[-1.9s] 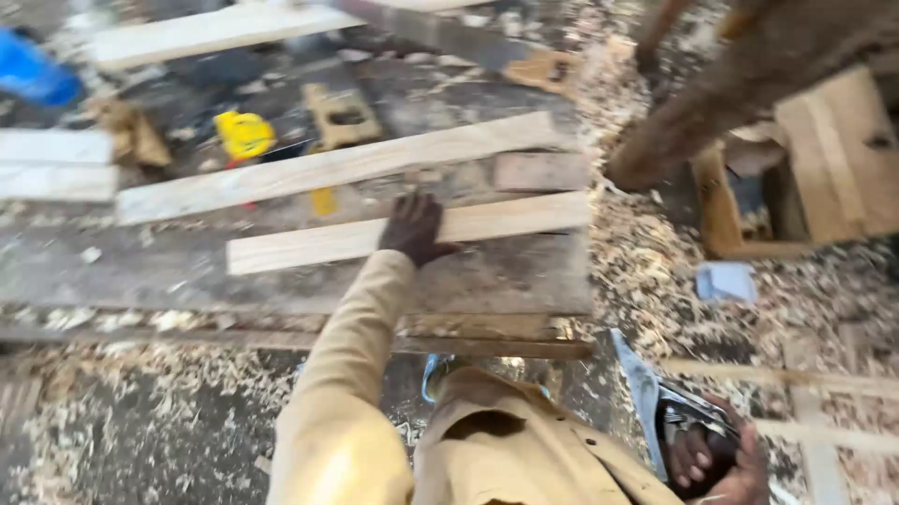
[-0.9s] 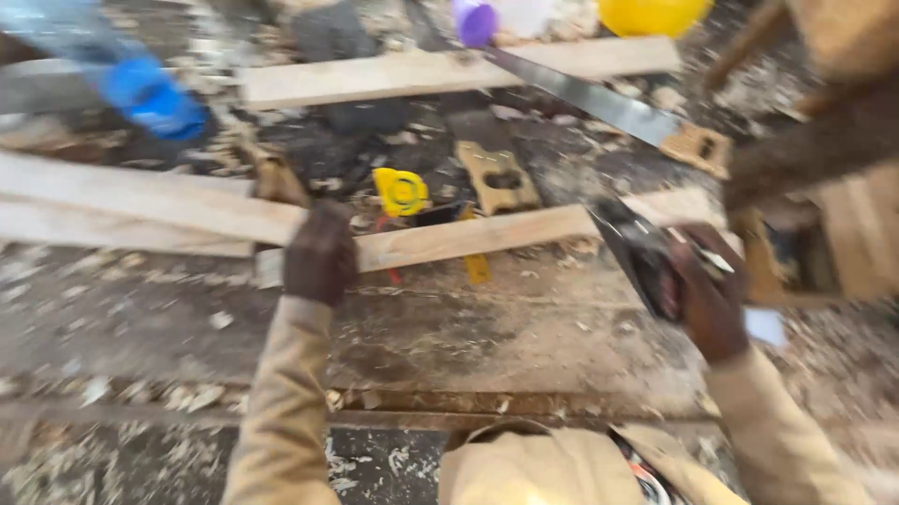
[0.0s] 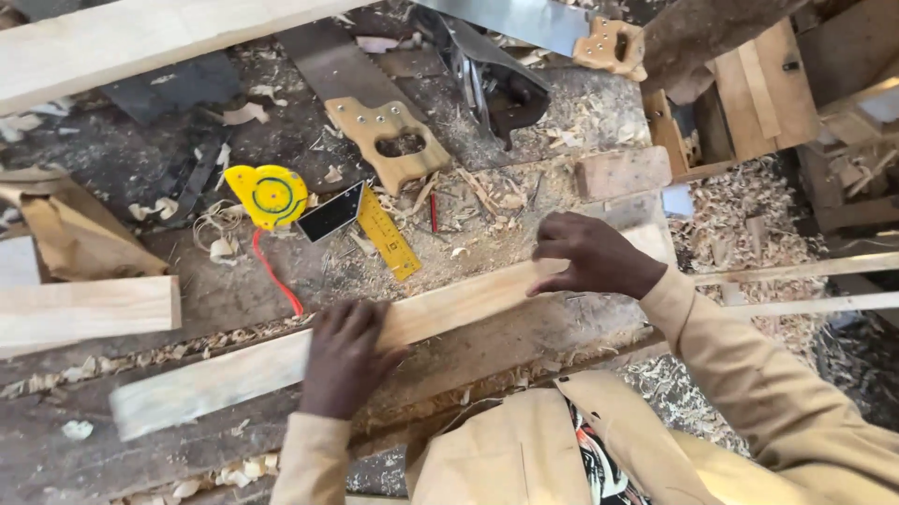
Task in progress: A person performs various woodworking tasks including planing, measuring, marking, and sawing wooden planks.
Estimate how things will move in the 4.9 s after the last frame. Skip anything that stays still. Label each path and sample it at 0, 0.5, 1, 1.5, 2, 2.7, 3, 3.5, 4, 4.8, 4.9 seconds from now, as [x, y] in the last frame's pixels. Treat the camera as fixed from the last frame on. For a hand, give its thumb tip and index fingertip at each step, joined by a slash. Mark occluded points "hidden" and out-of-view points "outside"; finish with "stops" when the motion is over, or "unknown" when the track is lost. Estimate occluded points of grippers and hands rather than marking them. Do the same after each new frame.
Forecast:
long pale wooden plank: [391, 324] [516, 317] stops
yellow tape measure: [270, 195] [277, 185] [375, 283] [523, 363] [507, 374] [200, 409] [256, 438] [242, 426] [290, 405] [333, 396] [330, 397]
red pencil: [433, 212] [447, 223] [591, 301] [614, 336] hidden hidden hidden hidden hidden [457, 335] [453, 337]
left hand: [408, 350]/[390, 306] [307, 188]/[235, 153] [393, 315]/[372, 258] [544, 368]/[549, 345] [523, 380]/[525, 341] unknown
right hand: [529, 296]/[538, 262] [444, 226]/[448, 221] [581, 310]/[559, 290] [610, 347]/[589, 349] [575, 332]/[567, 330] [700, 225]/[693, 228] [719, 221]/[714, 241] [726, 223]/[744, 230] [761, 231]/[751, 241] [447, 343]/[438, 336] [443, 346]/[433, 338]

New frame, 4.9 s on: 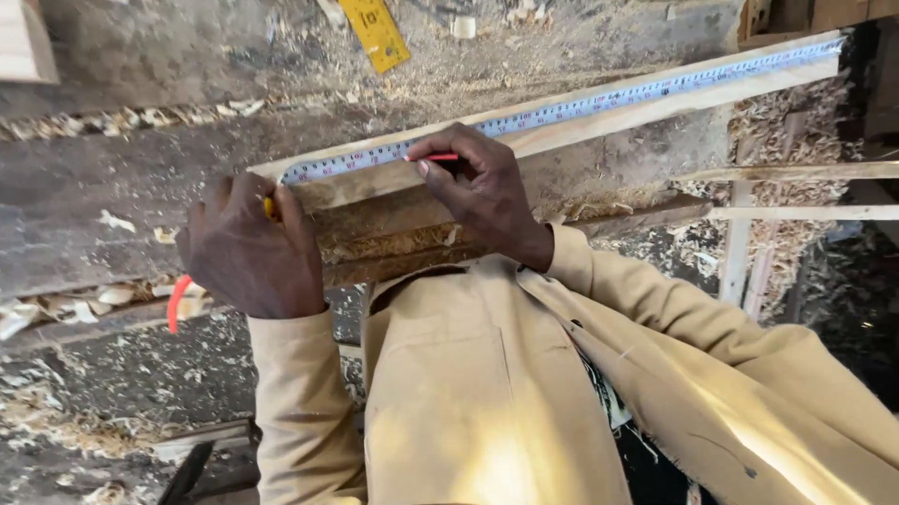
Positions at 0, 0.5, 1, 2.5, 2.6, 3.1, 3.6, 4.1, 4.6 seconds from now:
long pale wooden plank: [551, 123] [551, 123] [551, 123] [731, 54] [670, 78] [395, 158] stops
yellow tape measure: [267, 209] [259, 216] [256, 222] [106, 428] [111, 231] outside outside hidden hidden
red pencil: [438, 157] [430, 158] [429, 162] hidden hidden hidden hidden [650, 122] [636, 95]
yellow and black try square: [372, 31] [372, 31] [372, 31] [372, 31] [372, 31] outside [524, 83] [566, 111] [565, 108]
left hand: [283, 194]/[271, 202] [276, 197]/[271, 199] [271, 196]/[269, 193] [87, 240]/[113, 314] [101, 72]/[118, 153] outside [530, 138]/[530, 111] [558, 179]/[592, 107] [568, 174]/[586, 108]
right hand: [423, 163]/[411, 153] [415, 162]/[401, 157] [415, 161]/[401, 158] outside outside [581, 161]/[547, 187] [632, 141]/[603, 145] [629, 118]/[625, 102] [644, 86]/[635, 63]

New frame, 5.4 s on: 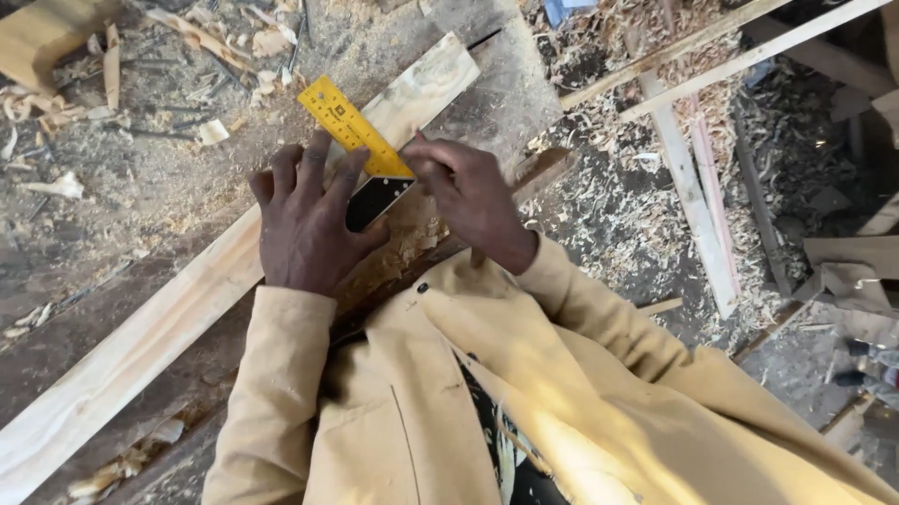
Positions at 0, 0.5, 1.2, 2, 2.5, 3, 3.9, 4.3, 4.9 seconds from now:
long pale wooden plank: [232, 267] [219, 281] [210, 307] [230, 292] [238, 284] [225, 293] [231, 304] stops
red pencil: [419, 139] [533, 129] [430, 151] [395, 173] hidden hidden [450, 192] [386, 169] hidden
yellow and black try square: [364, 144] [479, 121] [321, 181] [329, 170] [342, 162] [429, 129] [356, 197] [352, 194] [341, 196]
left hand: [383, 219]/[361, 151] [326, 222]/[297, 175] [351, 233]/[335, 196] [358, 223]/[343, 184] [366, 222]/[347, 183] [311, 229]/[308, 203] [373, 251]/[355, 203] [372, 253]/[351, 205] [380, 251]/[348, 200]
right hand: [418, 165]/[400, 156] [505, 153]/[502, 141] [422, 181]/[399, 162] [401, 185]/[378, 159] [411, 195]/[398, 211] [469, 166]/[457, 162] [426, 186]/[408, 177] [390, 177]/[377, 159] [381, 223]/[376, 225]

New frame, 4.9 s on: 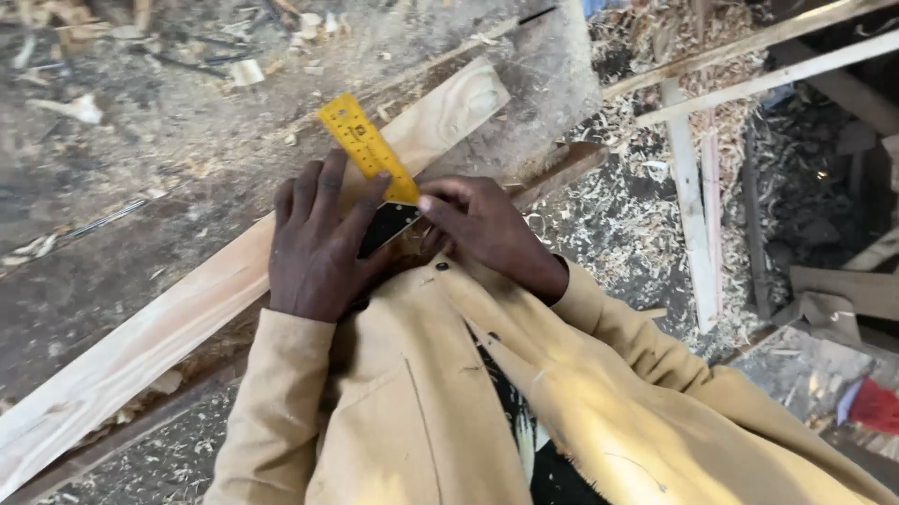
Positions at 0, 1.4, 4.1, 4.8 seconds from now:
long pale wooden plank: [246, 267] [279, 110] [449, 26] [445, 25]
hand saw with shiny blade and wooden handle: hidden hidden [731, 47] [699, 65]
left hand: [406, 231]/[382, 174] [449, 58]/[422, 7] outside outside

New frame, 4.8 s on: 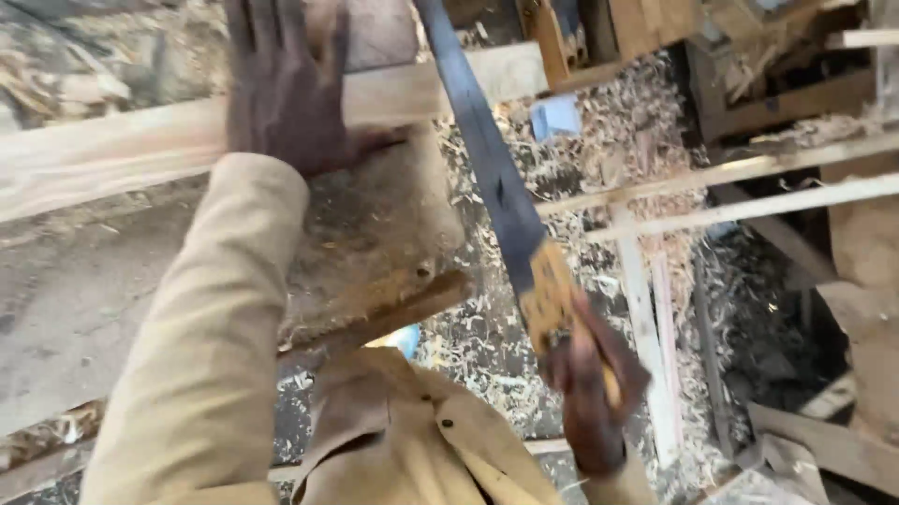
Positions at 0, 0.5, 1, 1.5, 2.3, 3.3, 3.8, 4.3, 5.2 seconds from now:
long pale wooden plank: [225, 133] [212, 123] [249, 134] [224, 126] [186, 135] [228, 146] [182, 104] [225, 139] [176, 117]
hand saw with shiny blade and wooden handle: [508, 210] [509, 240] [520, 203] [523, 126] [522, 247] [549, 207] [512, 27] [524, 40] [508, 66]
left hand: [398, 124]/outside [392, 119]/outside [412, 133]/outside [406, 124]/outside [404, 125]/outside [402, 132]/outside [386, 119]/outside [417, 132]/outside [336, 137]/[214, 57]
right hand: [564, 311]/[556, 263] [569, 355]/[559, 329] [574, 320]/[569, 282] [560, 244]/[552, 196] [582, 366]/[570, 325] [591, 312]/[560, 246] [540, 164]/[524, 126] [532, 166]/[527, 124] [549, 189]/[535, 141]

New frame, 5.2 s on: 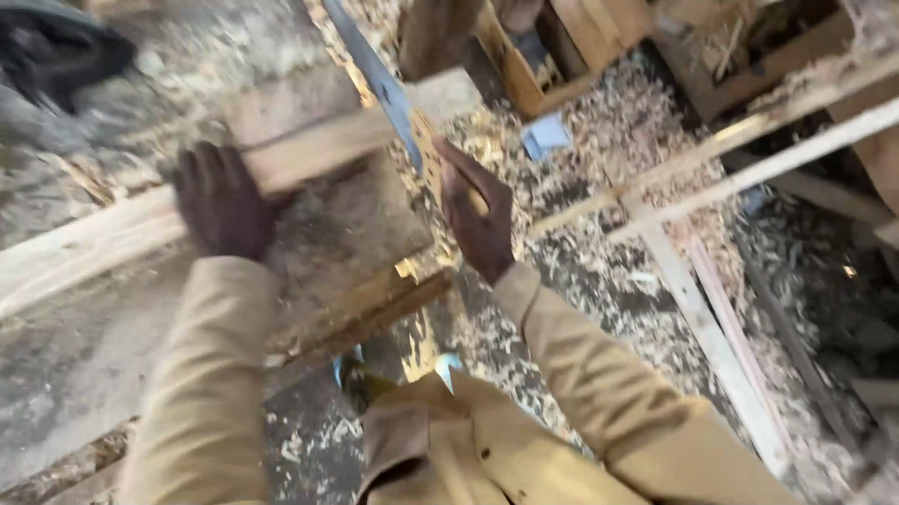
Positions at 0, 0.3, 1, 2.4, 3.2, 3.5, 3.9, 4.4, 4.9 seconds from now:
long pale wooden plank: [204, 201] [225, 208] [248, 208] [254, 185] [261, 204] [247, 196] [243, 186] [240, 182] [242, 204]
hand saw with shiny blade and wooden handle: [393, 105] [420, 151] [442, 176] [411, 117] [455, 144] [428, 122] [403, 110] [404, 104] [418, 143]
left hand: [317, 193]/[225, 157] [309, 195]/[234, 159] [309, 196]/[234, 164] [337, 139]/[332, 150] [372, 162]/[363, 115] [351, 197]/[329, 101] [351, 170]/[309, 90] [351, 177]/[318, 98] [353, 171]/[343, 104]
right hand: [451, 181]/[437, 151] [480, 214]/[460, 188] [515, 259]/[497, 233] [494, 209]/[485, 185] [512, 220]/[497, 197] [482, 177]/[468, 151] [461, 156]/[450, 133] [462, 157]/[454, 136] [491, 191]/[478, 170]

